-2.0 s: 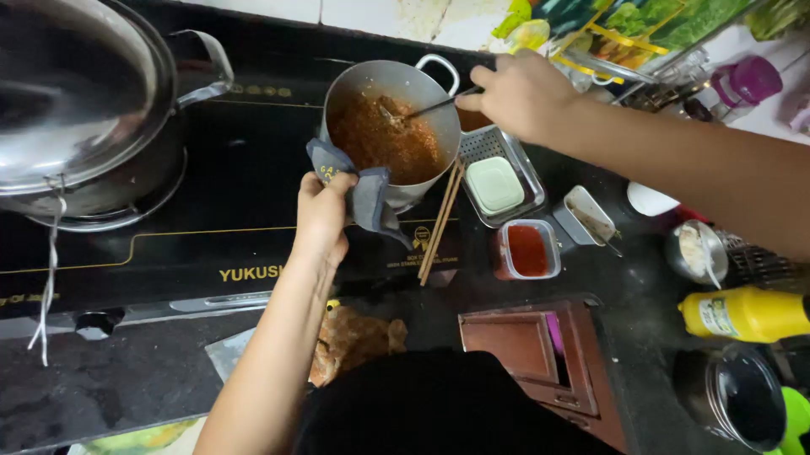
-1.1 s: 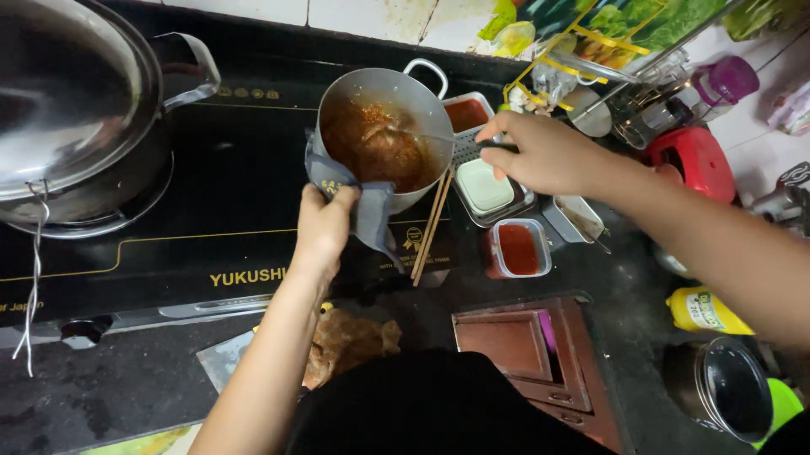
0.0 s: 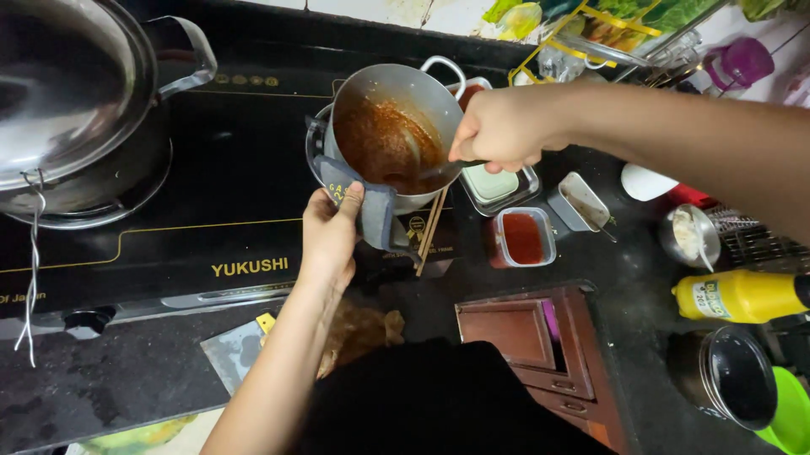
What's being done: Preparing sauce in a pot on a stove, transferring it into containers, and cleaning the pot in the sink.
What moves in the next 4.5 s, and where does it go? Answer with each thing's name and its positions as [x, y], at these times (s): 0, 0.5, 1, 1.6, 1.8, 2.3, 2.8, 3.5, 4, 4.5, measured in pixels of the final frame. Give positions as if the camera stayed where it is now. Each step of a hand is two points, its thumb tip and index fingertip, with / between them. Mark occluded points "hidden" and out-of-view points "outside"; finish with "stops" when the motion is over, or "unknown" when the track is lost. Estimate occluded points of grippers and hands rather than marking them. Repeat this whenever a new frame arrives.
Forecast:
metal ladle with black handle: [445, 166] [425, 167] [443, 157] [446, 146] [443, 124] [439, 121] [443, 130] [424, 65] [376, 82] [442, 125]
gray cloth pot holder: [367, 206] [370, 209] [349, 195] [331, 189] [331, 187] [332, 186] [335, 183] [340, 185] stops
left hand: [357, 185]/[356, 189] [361, 186]/[360, 184] [336, 168]/[340, 174] [320, 153]/[332, 165] [324, 153]/[335, 165] [325, 151]/[334, 160] [326, 150]/[335, 160] [330, 155]/[325, 168] stops
right hand: [470, 155]/[461, 163] [451, 163]/[434, 167] [474, 196]/[472, 172] [467, 182]/[463, 167] [466, 155]/[465, 142] [465, 149]/[462, 135] [467, 119]/[465, 112] outside [369, 53]/[382, 47] [464, 173]/[449, 156]

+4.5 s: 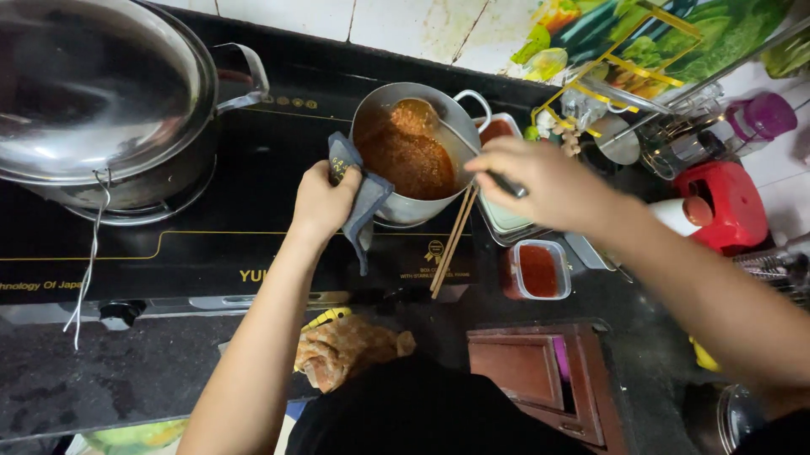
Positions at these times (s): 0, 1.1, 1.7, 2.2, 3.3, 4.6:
metal ladle with black handle: [463, 143] [450, 160] [407, 167] [472, 169] [477, 164] [464, 183]
left hand: [356, 167]/[349, 178] [359, 171]/[357, 181] [362, 175]/[353, 175] [354, 187]/[350, 184] [352, 185]/[344, 173] [347, 181]/[342, 179]
right hand: [482, 190]/[469, 173] [485, 212]/[467, 203] [430, 219]/[408, 205] [478, 227]/[470, 208] [483, 221]/[476, 205] [486, 230]/[478, 214]

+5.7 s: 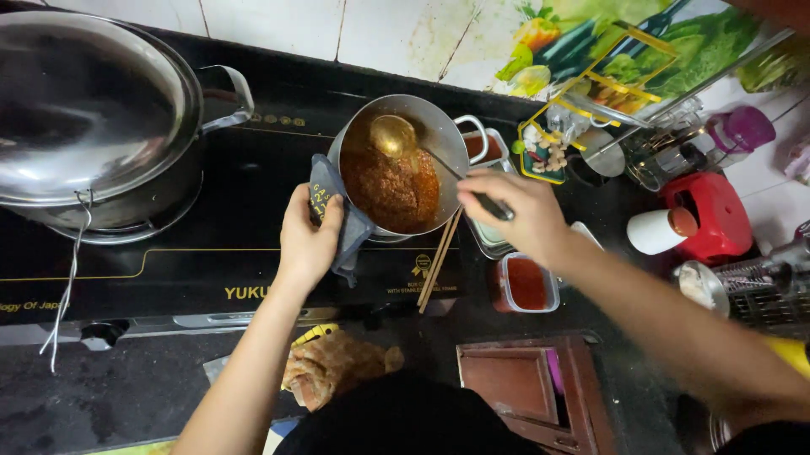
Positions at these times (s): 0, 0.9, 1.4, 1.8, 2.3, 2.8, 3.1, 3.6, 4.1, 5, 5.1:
metal ladle with black handle: [445, 167] [481, 127] [444, 104] [419, 96] [431, 161] [431, 92] [406, 157] [437, 154] [443, 206] [452, 191] [457, 194]
gray cloth pot holder: [342, 217] [351, 217] [354, 223] [352, 221] [348, 214] [351, 215] [343, 211] [333, 203] [334, 206] [336, 220] [339, 224]
left hand: [338, 198]/[332, 193] [350, 202]/[336, 194] [354, 206]/[338, 199] [354, 205]/[338, 199] [349, 199]/[334, 189] [354, 202]/[341, 192] [345, 198]/[335, 188] [331, 181]/[330, 179] [332, 182]/[329, 179] [325, 193]/[330, 189] [334, 202]/[337, 199]
right hand: [462, 206]/[460, 192] [529, 72]/[546, 86] [467, 48]/[472, 71] [427, 42]/[443, 66] [441, 129]/[454, 144] [446, 30]/[457, 62] [406, 156]/[422, 163] [436, 186]/[430, 175] [474, 234]/[467, 238] [477, 159]/[467, 158] [487, 166]/[475, 169]

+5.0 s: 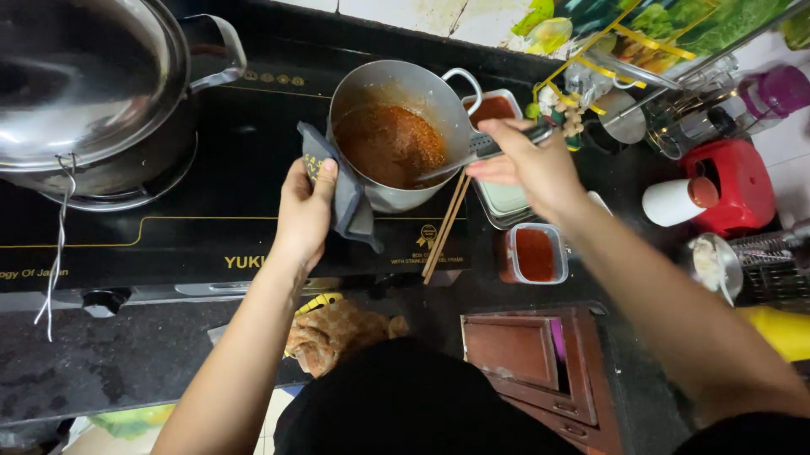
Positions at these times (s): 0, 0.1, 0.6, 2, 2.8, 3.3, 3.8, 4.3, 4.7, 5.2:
small aluminum pot: [400, 131] [402, 134] [404, 135] [400, 135] [400, 135] [400, 135] [400, 135] [398, 141] [471, 157] [632, 204]
metal ladle with black handle: [463, 162] [468, 166] [439, 163] [438, 171] [431, 173] [431, 173] [431, 173] [431, 173] [462, 209] [592, 234]
gray cloth pot holder: [342, 190] [344, 193] [346, 196] [339, 215] [323, 188] [323, 189] [323, 190] [323, 191] [368, 199] [554, 222]
small white rectangular food container with a utensil: [597, 203] [597, 203] [597, 203] [597, 203] [597, 203] [597, 203] [600, 224] [604, 247] [651, 300] [654, 303]
left hand: [329, 161]/[335, 157] [339, 170]/[342, 167] [340, 168]/[343, 169] [335, 190]/[331, 186] [322, 168]/[321, 162] unknown
right hand: [492, 126]/[481, 126] [502, 134]/[489, 137] [463, 198]/[456, 193] [447, 229]/[447, 189] [527, 336]/[530, 321] [633, 288]/[623, 279] [609, 251]/[600, 249] [609, 273]/[600, 269] [652, 327]/[644, 324] [665, 344]/[650, 347]

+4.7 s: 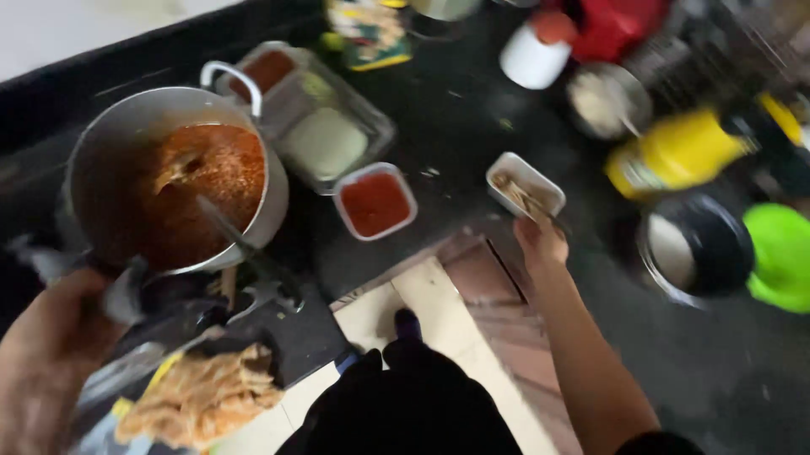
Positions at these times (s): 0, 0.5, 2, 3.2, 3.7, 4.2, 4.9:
small aluminum pot: [175, 179] [411, 117] [485, 102] [485, 104] [484, 100] [486, 97] [494, 89]
metal ladle with black handle: [225, 227] [395, 170] [510, 130] [518, 133] [507, 164] [518, 161] [524, 159]
gray cloth pot holder: [101, 281] [343, 182] [421, 151] [423, 147] [427, 145] [430, 146] [437, 140]
small white rectangular food container with a utensil: [525, 188] [538, 188] [581, 112] stops
left hand: [101, 281]/[109, 271] [339, 174]/[351, 168] [429, 156]/[427, 151] [428, 152]/[428, 146] [431, 150]/[433, 141] [434, 150]/[437, 139] [441, 143]/[443, 140]
right hand: [538, 215]/[534, 214] [556, 227]/[548, 234] [505, 163]/[515, 142] [534, 187]/[537, 169] [534, 192]/[521, 187] [554, 185]/[533, 179] [565, 188]/[546, 181]

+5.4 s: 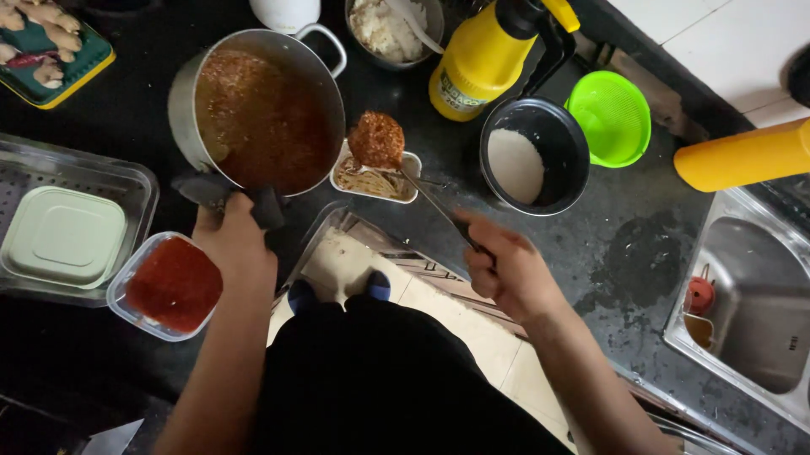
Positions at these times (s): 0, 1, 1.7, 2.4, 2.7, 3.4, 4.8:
small aluminum pot: [262, 114] [258, 116] [293, 129] [296, 133] [295, 125] stops
metal ladle with black handle: [424, 192] [412, 216] [368, 189] [375, 191] [380, 187] [401, 197] [370, 171]
gray cloth pot holder: [232, 196] [228, 199] [258, 214] [256, 215] [257, 209] [251, 205] [246, 212]
left hand: [242, 196]/[236, 183] [236, 204]/[227, 188] [266, 215]/[261, 202] [266, 218]/[263, 213] [268, 212]/[266, 206] [261, 207]/[257, 190] [257, 216]/[252, 203]
right hand: [472, 229]/[451, 215] [430, 266]/[431, 240] [390, 231]/[387, 211] [421, 212]/[401, 203] [430, 210]/[409, 199] [459, 229]/[432, 218] [408, 233]/[402, 206]

